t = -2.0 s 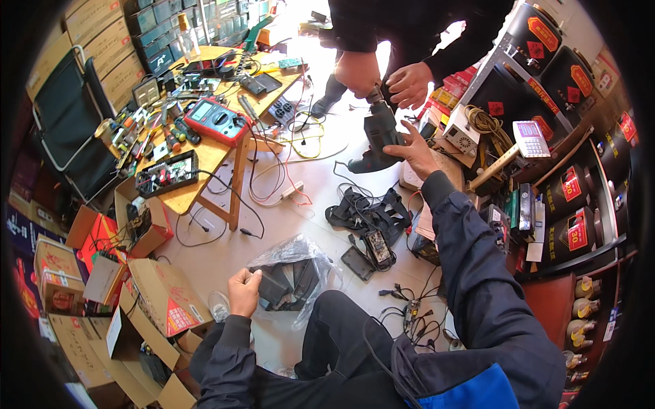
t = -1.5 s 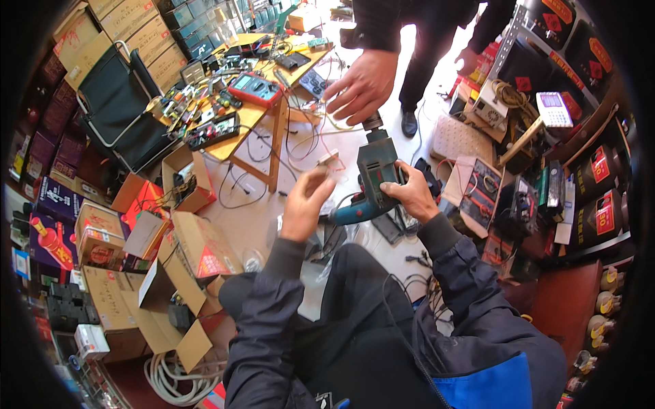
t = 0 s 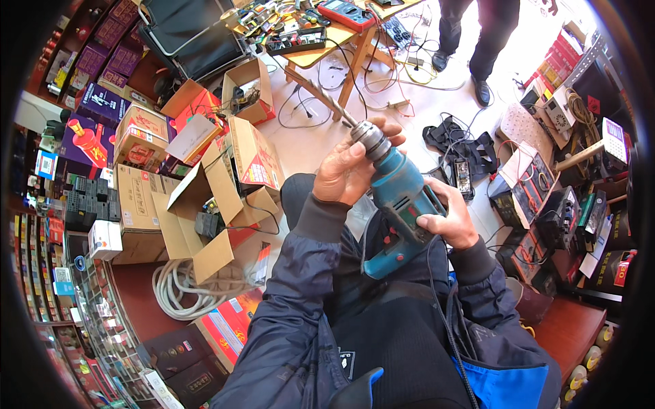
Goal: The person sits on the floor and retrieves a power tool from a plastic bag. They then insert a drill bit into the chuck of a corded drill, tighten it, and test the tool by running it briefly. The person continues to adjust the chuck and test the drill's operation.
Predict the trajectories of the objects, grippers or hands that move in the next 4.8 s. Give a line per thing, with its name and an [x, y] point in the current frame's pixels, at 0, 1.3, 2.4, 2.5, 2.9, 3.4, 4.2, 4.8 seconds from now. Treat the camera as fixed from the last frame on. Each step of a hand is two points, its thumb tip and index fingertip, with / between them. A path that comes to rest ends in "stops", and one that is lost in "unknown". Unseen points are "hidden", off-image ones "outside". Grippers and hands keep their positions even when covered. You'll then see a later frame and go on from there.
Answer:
teal corded drill with bit: [401, 194] [400, 178] [407, 175] [402, 176] [390, 190] [395, 213] [419, 227] [414, 216]
left hand: [357, 144]/[378, 122] [328, 116]/[353, 122] [336, 115]/[361, 122] [334, 115]/[359, 124] [355, 132]/[376, 138] [409, 190]/[410, 174] [438, 206]/[434, 209] [437, 211]/[421, 199]
right hand: [423, 222]/[410, 186] [414, 220]/[397, 195] [416, 227]/[406, 194] [411, 226]/[407, 193] [439, 209]/[401, 166] [389, 210]/[379, 204] [405, 225]/[403, 201] [403, 221]/[402, 210]

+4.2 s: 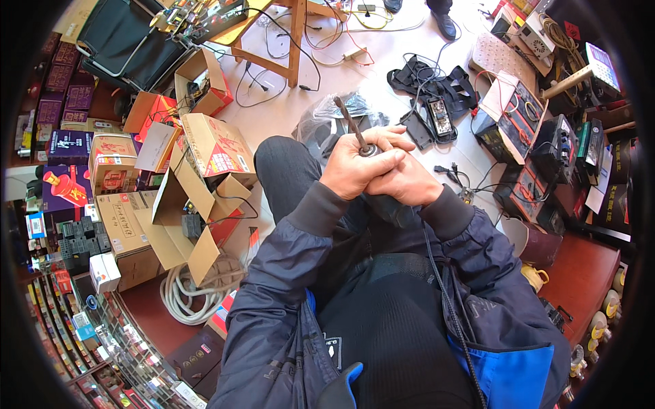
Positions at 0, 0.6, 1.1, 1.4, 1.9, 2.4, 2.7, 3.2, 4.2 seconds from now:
teal corded drill with bit: [381, 186] [373, 175] [386, 170] [388, 175] [381, 163] [375, 169] [388, 167] [403, 149] [405, 148]
left hand: [399, 158]/[397, 162] [400, 163]/[379, 153] [393, 160]/[385, 136] [396, 169]/[393, 138] [405, 154]/[387, 137] [386, 158]/[372, 142] [387, 151]/[377, 127] [421, 154]/[418, 133] [422, 173]/[421, 146]
right hand: [366, 186]/[360, 159] [364, 182]/[361, 169] [372, 173]/[371, 167] [373, 175]/[372, 170] [367, 167]/[364, 162] [363, 167]/[361, 166] [375, 157]/[375, 154] [413, 134]/[397, 119] [397, 145]/[401, 150]

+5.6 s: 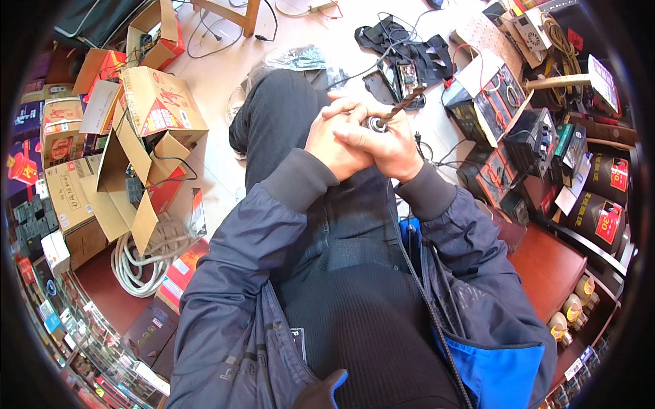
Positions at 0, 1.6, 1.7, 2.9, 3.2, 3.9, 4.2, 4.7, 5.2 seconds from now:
teal corded drill with bit: [372, 130] [371, 131] [373, 132] [371, 130] [386, 127] [368, 133] [370, 135] [375, 130] [366, 132]
left hand: [377, 141]/[376, 113] [374, 148]/[374, 119] [374, 146]/[375, 119] [376, 152]/[368, 142] [387, 133]/[374, 129] [385, 153]/[371, 136] [390, 155]/[373, 138] [388, 147]/[378, 134] [376, 157]/[364, 141]
right hand: [342, 133]/[342, 127] [340, 139]/[345, 135] [341, 136]/[345, 134] [353, 140]/[375, 123] [362, 126]/[384, 131] [370, 152]/[375, 122] [370, 156]/[380, 120] [362, 140]/[384, 134] [348, 147]/[374, 129]

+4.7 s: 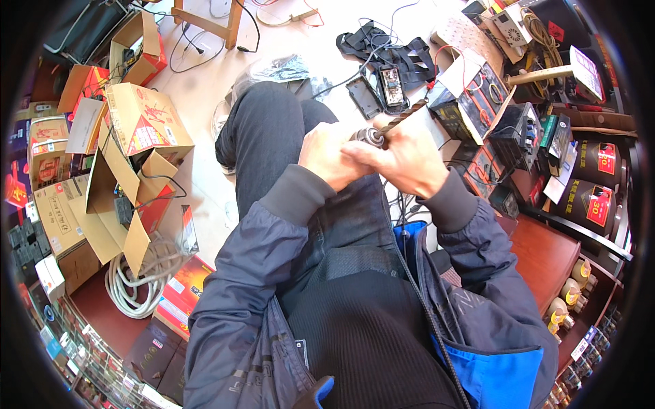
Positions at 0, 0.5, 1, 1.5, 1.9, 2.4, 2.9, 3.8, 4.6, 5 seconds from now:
left hand: [378, 155]/[367, 143] [367, 166]/[354, 151] [366, 147]/[357, 143] [368, 142]/[356, 134] [364, 152]/[353, 144] [369, 155]/[359, 138] [369, 144]/[360, 138] [371, 151]/[366, 131] [376, 143]/[362, 129] [373, 148]/[361, 135]
right hand: [353, 150]/[373, 143] [340, 158]/[364, 139] [343, 134]/[368, 140] [338, 138]/[366, 136] [337, 137]/[355, 130] [345, 147]/[359, 128] [347, 143]/[357, 132] [351, 149]/[360, 124] [354, 141]/[360, 122] [352, 143]/[363, 118]

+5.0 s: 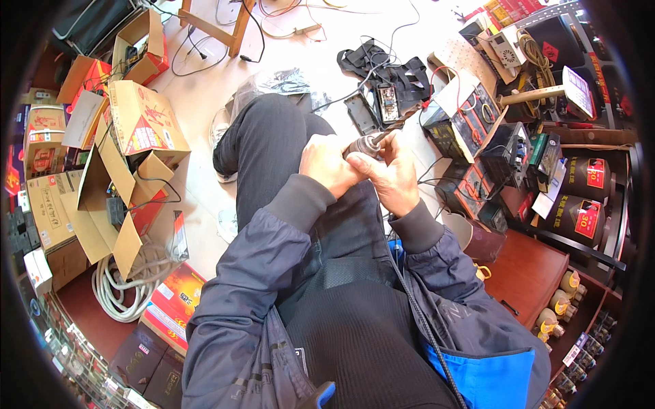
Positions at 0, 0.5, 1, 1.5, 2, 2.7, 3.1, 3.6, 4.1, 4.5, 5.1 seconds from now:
left hand: [372, 163]/[360, 150] [370, 167]/[357, 153] [368, 167]/[354, 156] [371, 167]/[359, 153] [370, 167]/[362, 143] [365, 168]/[363, 145] [361, 171]/[360, 150] [365, 174]/[362, 157] stops
right hand: [354, 157]/[364, 134] [380, 141]/[377, 138] [378, 143]/[377, 139] [370, 153]/[366, 124] [364, 155]/[364, 141] [363, 159]/[353, 135] [351, 161]/[348, 153] [364, 173]/[356, 159] [355, 160]/[353, 156] [353, 149]/[357, 154] [351, 155]/[355, 156]

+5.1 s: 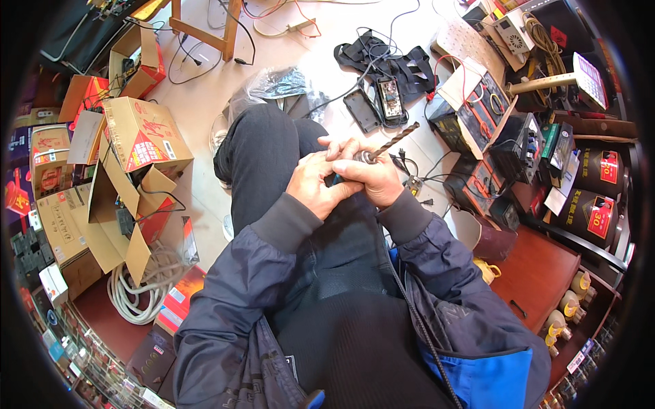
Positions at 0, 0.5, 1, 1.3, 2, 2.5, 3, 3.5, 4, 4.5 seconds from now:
teal corded drill with bit: [345, 172] [344, 173] [346, 169] [348, 170] [353, 163] [352, 164] [351, 162] [291, 134] [237, 167] [224, 207]
left hand: [356, 187]/[354, 164] [361, 180]/[357, 153] [363, 180]/[361, 162] [361, 179]/[355, 159] [365, 182]/[354, 153] [365, 182]/[353, 152] [363, 179]/[351, 150] [266, 94]/[283, 85] [137, 133]/[176, 103] [126, 153]/[150, 150]
right hand: [338, 168]/[344, 168] [343, 151]/[346, 152] [350, 161]/[352, 164] [346, 152]/[343, 151] [375, 141]/[374, 137] [378, 140]/[375, 144] [378, 133]/[375, 138] [333, 195]/[333, 134] [313, 165]/[306, 143] [306, 190]/[293, 171]

